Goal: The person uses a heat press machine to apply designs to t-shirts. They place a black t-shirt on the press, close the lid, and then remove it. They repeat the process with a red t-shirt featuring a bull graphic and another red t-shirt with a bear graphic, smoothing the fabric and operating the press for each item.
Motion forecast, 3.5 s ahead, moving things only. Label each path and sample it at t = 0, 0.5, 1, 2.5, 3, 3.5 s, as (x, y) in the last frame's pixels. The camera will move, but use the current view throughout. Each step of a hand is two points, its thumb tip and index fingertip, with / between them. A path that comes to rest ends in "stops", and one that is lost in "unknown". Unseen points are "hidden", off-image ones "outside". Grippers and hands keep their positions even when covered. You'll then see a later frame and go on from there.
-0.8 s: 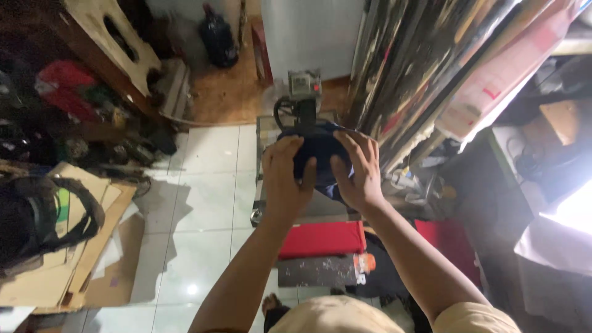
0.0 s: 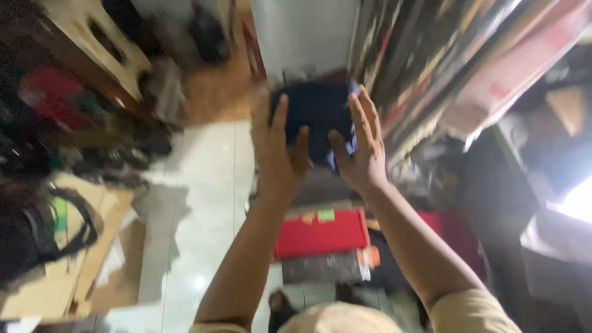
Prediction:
heat press lid with dark handle: (314, 153) (316, 192) hidden hidden hidden hidden
red t-shirt with bear graphic: (321, 231) (321, 231) (321, 231) (319, 264) (318, 258) (317, 264)
left hand: (303, 126)/(285, 96) (306, 239)/(308, 233) (279, 245)/(264, 237) (280, 284)/(274, 282) (284, 272)/(274, 267) (284, 286)/(277, 286)
right hand: (334, 130)/(352, 95) (321, 234)/(317, 226) (355, 233)/(362, 223) (362, 271)/(369, 269) (359, 261)/(365, 256) (362, 275)/(365, 270)

